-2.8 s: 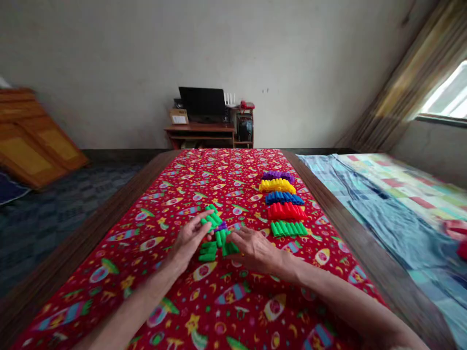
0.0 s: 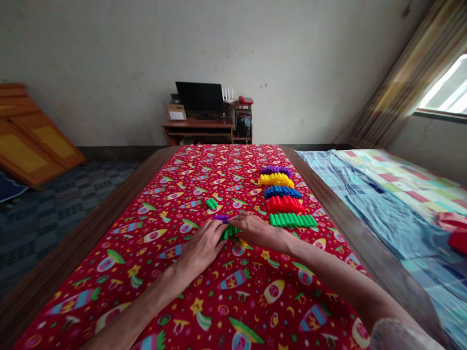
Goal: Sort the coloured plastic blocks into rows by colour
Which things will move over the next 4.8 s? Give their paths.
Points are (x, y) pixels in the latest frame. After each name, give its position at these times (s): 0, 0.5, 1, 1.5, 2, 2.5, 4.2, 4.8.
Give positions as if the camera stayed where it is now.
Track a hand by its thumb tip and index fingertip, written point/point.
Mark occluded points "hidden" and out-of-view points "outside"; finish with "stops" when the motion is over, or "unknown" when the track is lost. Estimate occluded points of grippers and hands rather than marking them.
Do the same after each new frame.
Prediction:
green plastic block: (233, 230) (273, 219) (301, 219) hidden hidden hidden hidden hidden
green plastic block: (225, 234) (221, 236) (222, 241) (241, 247) (276, 231) (293, 215) hidden hidden
green plastic block: (212, 239) (212, 239) (212, 239) (212, 239) (212, 239) (204, 247) (258, 272) (304, 216)
left hand: (223, 239)/(230, 228) (223, 236)/(232, 231) (220, 244)/(233, 233) (245, 259)/(243, 238) (238, 247)/(243, 242) (205, 254)/(212, 237) (253, 272)/(252, 243) (232, 240)/(238, 229)
right hand: (236, 235)/(230, 232) (276, 223)/(270, 214) (303, 225)/(300, 221) (256, 262)/(246, 244) (280, 238)/(270, 229) (293, 216)/(292, 213) unknown

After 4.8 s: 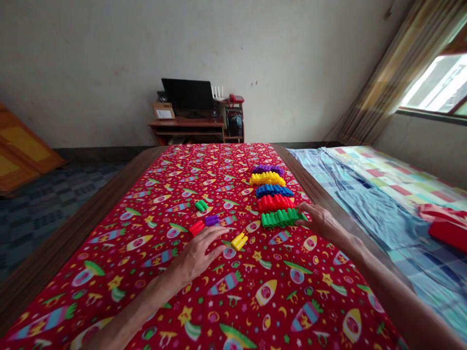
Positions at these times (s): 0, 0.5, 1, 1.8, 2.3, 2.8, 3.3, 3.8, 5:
yellow plastic block: (239, 241) (244, 228) (235, 222) (257, 169) (257, 173) hidden hidden hidden hidden
purple plastic block: (212, 221) (212, 221) (212, 221) (212, 221) (212, 221) (215, 220) (219, 220) (221, 221) (275, 160)
red plastic block: (196, 227) (196, 227) (196, 227) (196, 227) (196, 227) (200, 223) (204, 218) hidden hidden
left hand: (223, 243)/(229, 231) (244, 233)/(246, 229) (236, 225)/(239, 224) (233, 222)/(237, 229) (232, 221)/(237, 228) (208, 230)/(210, 218) (213, 222)/(215, 213) (217, 218)/(220, 212) (217, 214)/(219, 221)
right hand: (298, 219)/(298, 216) (279, 224)/(275, 222) (233, 219)/(236, 224) (258, 176)/(252, 167) (259, 176)/(255, 172) unknown

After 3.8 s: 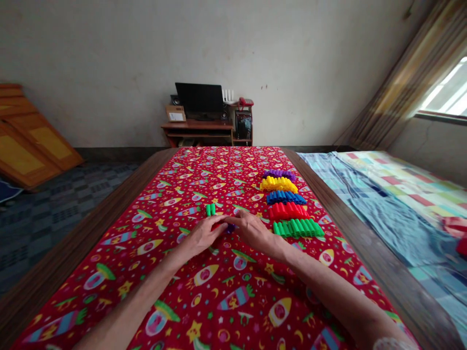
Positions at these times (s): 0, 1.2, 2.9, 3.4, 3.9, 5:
purple plastic block: (231, 227) (287, 165) (284, 173) (286, 168) (285, 172) hidden
left hand: (228, 225)/(230, 219) (228, 221)/(229, 228) (226, 218)/(231, 224) (227, 218)/(231, 226) stops
right hand: (238, 227)/(225, 221) (288, 169)/(283, 161) (279, 178)/(284, 172) (283, 165)/(287, 160) (285, 165)/(286, 165) (270, 180)/(272, 178)

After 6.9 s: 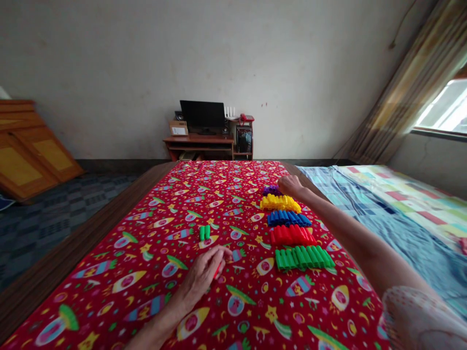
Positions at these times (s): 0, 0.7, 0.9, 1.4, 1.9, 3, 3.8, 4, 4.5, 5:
red plastic block: (217, 270) (218, 270) (218, 270) (219, 271) (219, 273) hidden (276, 244) (303, 223) (299, 228) hidden
left hand: (226, 250)/(230, 261) (226, 249)/(229, 260) (226, 250)/(230, 261) (226, 250)/(230, 260) (226, 250)/(230, 261) (237, 269)/(226, 230) (243, 273)/(245, 288) (244, 275)/(245, 288) (244, 274)/(245, 286) (217, 245)/(216, 230)
right hand: (277, 187)/(278, 187) (274, 178)/(278, 187) (272, 178)/(279, 188) (274, 181)/(279, 186) (285, 193)/(278, 186) (230, 282)/(220, 278) (277, 257)/(268, 240) (304, 232)/(296, 218) (296, 235)/(291, 228) (276, 261)/(274, 265)

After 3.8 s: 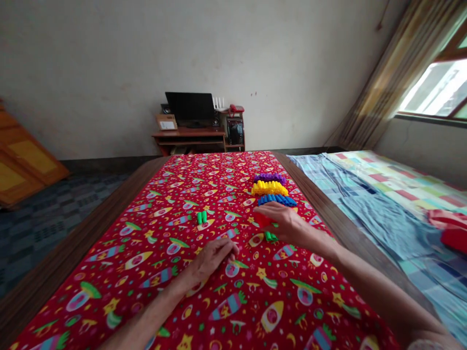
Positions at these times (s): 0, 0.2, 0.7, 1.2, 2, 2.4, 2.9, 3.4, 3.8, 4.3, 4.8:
small green plastic block: (201, 217) (201, 217) (201, 217) (207, 221) (235, 239) (243, 261) (276, 231) (278, 231) (275, 229) (273, 231) (270, 232)
red plastic block: (261, 219) (286, 202) (283, 207) hidden hidden hidden hidden hidden hidden hidden hidden
left hand: (235, 244)/(237, 256) (236, 246)/(238, 256) (236, 244)/(237, 255) (212, 226)/(211, 214) (236, 241)/(235, 252) (243, 250)/(244, 263) (246, 256)/(251, 260) stops
right hand: (262, 229)/(255, 217) (286, 209)/(280, 199) (281, 213)/(276, 208) (260, 230)/(259, 235) (239, 252)/(234, 235) (248, 262)/(240, 253) (276, 236)/(270, 224) (277, 247)/(276, 248) (280, 235)/(280, 232) (282, 234)/(283, 237) (275, 247)/(281, 250)

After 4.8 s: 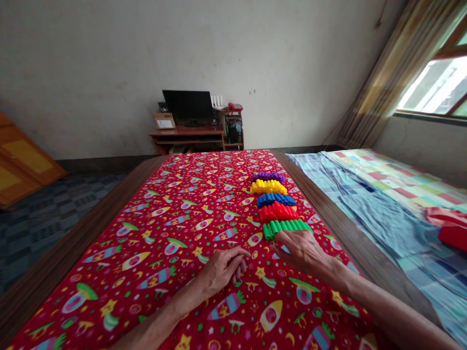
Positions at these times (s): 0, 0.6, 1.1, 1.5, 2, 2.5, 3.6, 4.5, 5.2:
row of green blocks: (287, 228) (287, 228) (287, 228) (287, 228) (287, 228) (287, 228) (287, 228) (287, 228) (264, 238)
row of red blocks: (277, 212) (277, 212) (277, 212) (277, 212) (277, 212) (277, 212) (277, 212) (279, 209) (216, 236)
row of blue blocks: (276, 200) (276, 200) (276, 200) (276, 200) (276, 200) (276, 200) (276, 200) (272, 199) (208, 224)
left hand: (244, 256)/(251, 259) (240, 258)/(248, 260) (229, 271)/(238, 271) (230, 271)/(239, 271) (229, 275)/(240, 275) (229, 277)/(240, 277) (229, 276)/(240, 276) (277, 236)/(269, 198) unknown
right hand: (274, 246)/(280, 249) (215, 319)/(226, 306) (217, 323)/(226, 307) (217, 324)/(228, 306) (217, 328)/(227, 309) (218, 329)/(227, 311) (217, 331)/(228, 313) (285, 195)/(274, 194) (233, 214)/(229, 200)

